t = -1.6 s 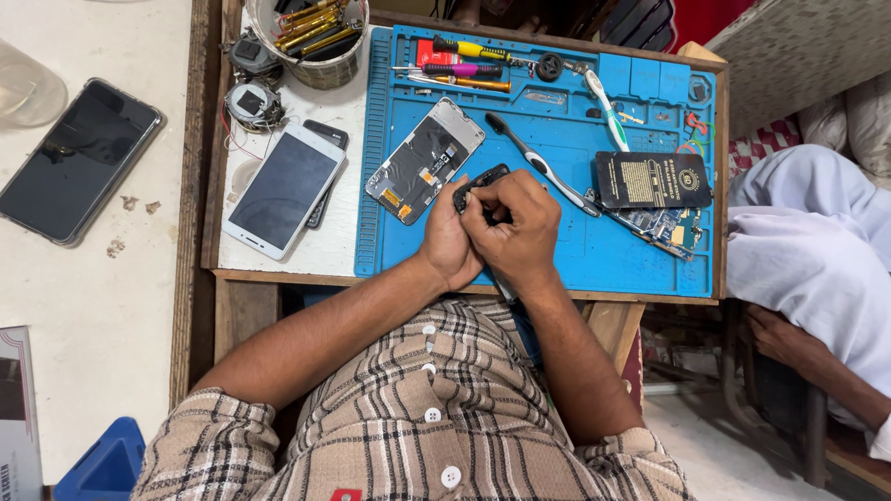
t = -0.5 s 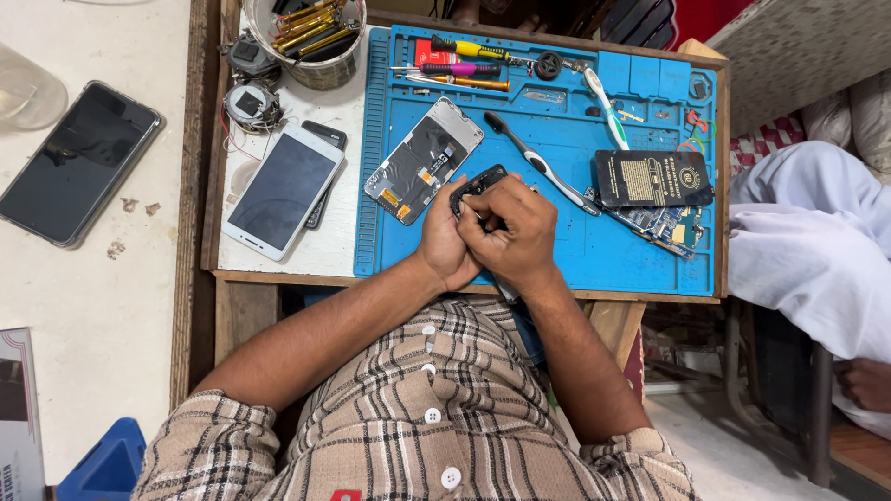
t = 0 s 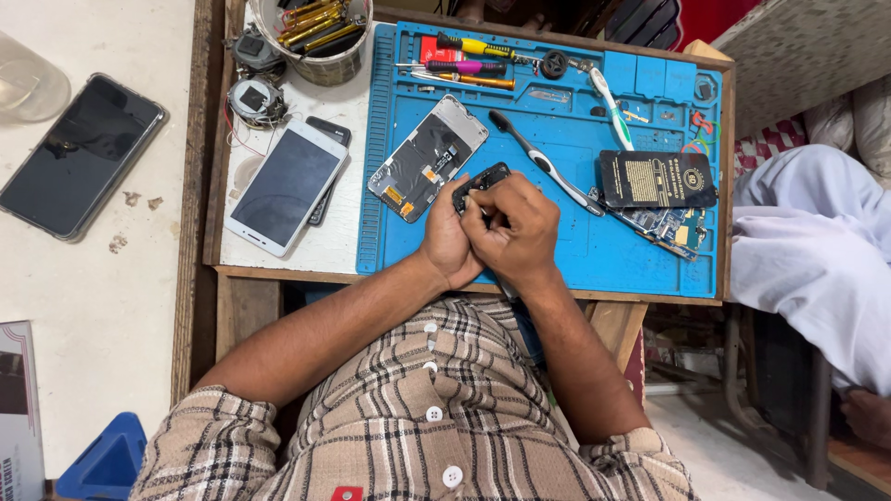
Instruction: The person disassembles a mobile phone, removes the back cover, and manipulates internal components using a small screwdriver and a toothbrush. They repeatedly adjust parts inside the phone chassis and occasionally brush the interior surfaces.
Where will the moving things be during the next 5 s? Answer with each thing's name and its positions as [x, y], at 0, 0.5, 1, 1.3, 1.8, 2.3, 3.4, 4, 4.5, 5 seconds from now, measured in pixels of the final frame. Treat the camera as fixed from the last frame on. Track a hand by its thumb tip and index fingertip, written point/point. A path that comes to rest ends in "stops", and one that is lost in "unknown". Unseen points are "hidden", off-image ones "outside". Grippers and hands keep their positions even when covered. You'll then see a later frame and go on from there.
black and silver phone chassis: [498, 228] [498, 229] [498, 228] [498, 227] [501, 227] [501, 229] [497, 229] [498, 236] [497, 244] [494, 248]
left hand: [465, 175]/[501, 189] [470, 171]/[494, 192] [465, 176]/[495, 193] [464, 174]/[511, 185] [466, 177]/[499, 188] [465, 175]/[498, 188] [447, 164]/[509, 175] [444, 157]/[506, 172] [454, 156]/[510, 179] [453, 157]/[512, 195]
right hand: [467, 204]/[477, 199] [468, 209]/[476, 203] [474, 192]/[483, 192] [465, 207]/[473, 200] [479, 192]/[486, 192] [480, 192]/[489, 190] [498, 191]/[503, 186] [483, 201]/[486, 191] [472, 213]/[474, 204] [478, 199]/[483, 197]

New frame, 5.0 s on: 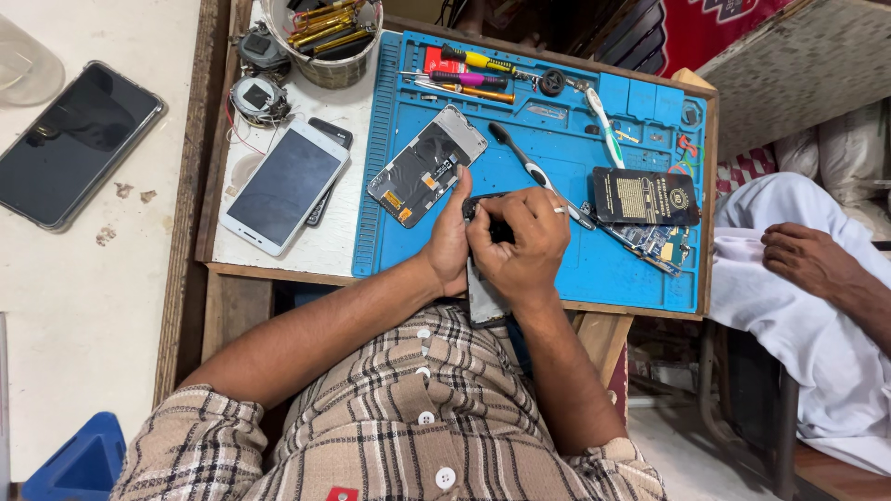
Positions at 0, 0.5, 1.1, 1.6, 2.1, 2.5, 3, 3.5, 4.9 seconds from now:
left hand: [457, 170]/[513, 209] [471, 172]/[525, 210] [477, 176]/[531, 205] [455, 166]/[544, 201] [472, 179]/[547, 199] [475, 180]/[544, 201] [477, 179]/[547, 199] [483, 181]/[553, 203] [483, 183]/[555, 202]
right hand: [482, 211]/[487, 210] [508, 201]/[511, 194] [531, 190]/[534, 182] [588, 181]/[588, 175] [553, 205]/[554, 194] [552, 208]/[549, 190] [558, 201]/[553, 183] [549, 203]/[551, 187] [550, 217]/[553, 201]

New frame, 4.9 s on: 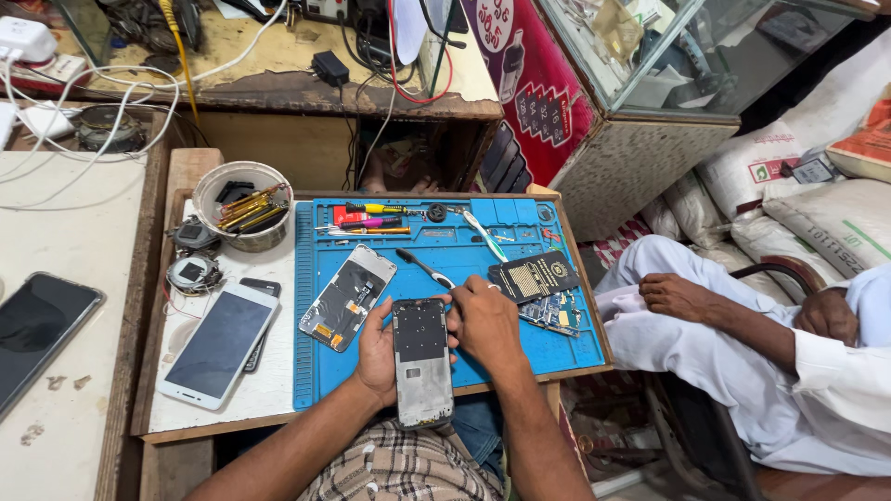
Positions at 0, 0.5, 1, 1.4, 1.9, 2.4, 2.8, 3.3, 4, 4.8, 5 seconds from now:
black and silver phone chassis: [422, 360] [414, 358] [420, 355] [425, 358] [419, 358] [413, 362] [401, 361] stops
left hand: [388, 298]/[450, 298] [380, 291]/[442, 295] [382, 289]/[447, 295] [379, 296]/[435, 300] [381, 296]/[421, 311] [381, 291]/[420, 306] [368, 292]/[410, 300] [355, 290]/[409, 304] [359, 288]/[422, 295] stops
right hand: [456, 312]/[455, 298] [450, 317]/[440, 301] [464, 300]/[456, 278] [422, 303]/[426, 285] [402, 312]/[400, 302] [403, 306]/[404, 294] [399, 308]/[400, 296] [416, 300]/[418, 294] [448, 287]/[446, 276] stops

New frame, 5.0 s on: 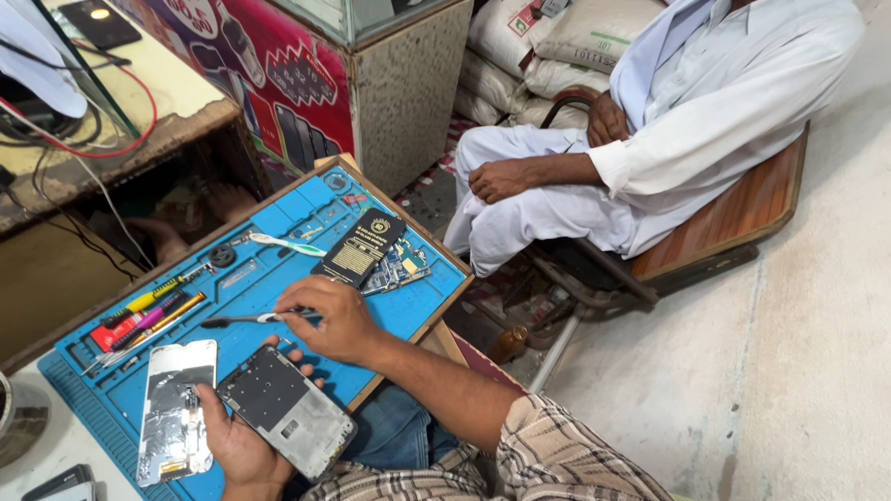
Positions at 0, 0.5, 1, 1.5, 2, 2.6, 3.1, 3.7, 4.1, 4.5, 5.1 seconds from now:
black and silver phone chassis: [287, 409] [303, 401] [301, 404] [281, 412] [279, 411] [279, 412] [278, 411] [261, 418] [273, 403] [280, 389] [287, 398]
left hand: [192, 383]/[274, 336] [216, 370]/[288, 332] [208, 377]/[287, 332] [187, 384]/[275, 339] [189, 386]/[273, 345] [187, 386]/[271, 344] [184, 387]/[263, 345] [157, 406]/[234, 348] [174, 402]/[236, 338] [178, 390]/[236, 331] [194, 385]/[257, 338]
right hand: [281, 313]/[280, 305] [311, 289]/[299, 275] [310, 298]/[294, 295] [330, 255]/[323, 256] [318, 271]/[318, 274] [315, 270]/[310, 277] [274, 332]/[263, 331] [301, 340]/[284, 333] [312, 322]/[299, 323] [276, 326]/[263, 320] [235, 393]/[227, 383]

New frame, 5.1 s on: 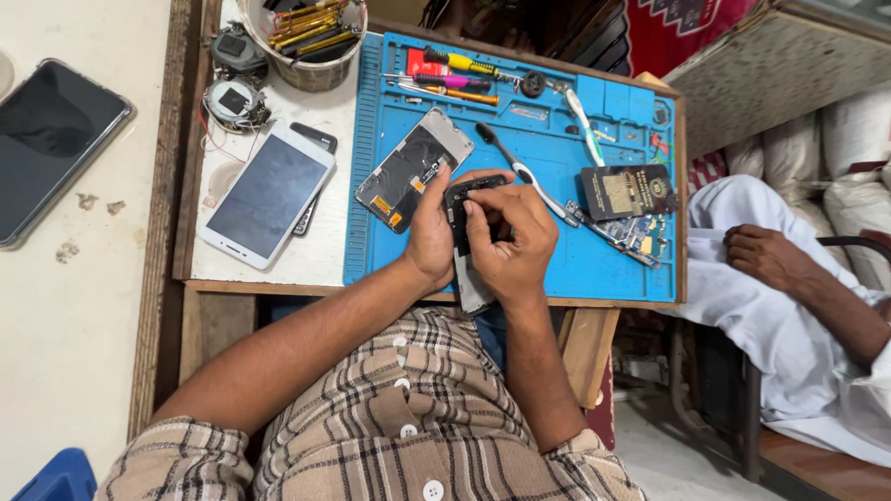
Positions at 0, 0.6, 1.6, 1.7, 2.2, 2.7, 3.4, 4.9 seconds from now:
left hand: [439, 163]/[508, 177] [443, 173]/[504, 189] [441, 170]/[508, 185] [440, 168]/[508, 186] [442, 170]/[505, 185] [439, 174]/[502, 188] [440, 165]/[500, 195] [448, 173]/[496, 181]
right hand: [470, 203]/[477, 191] [457, 209]/[460, 200] [462, 206]/[471, 199] [462, 208]/[471, 200] [459, 211]/[467, 202] [459, 209]/[466, 200] [462, 212]/[470, 206] [487, 202]/[491, 186]

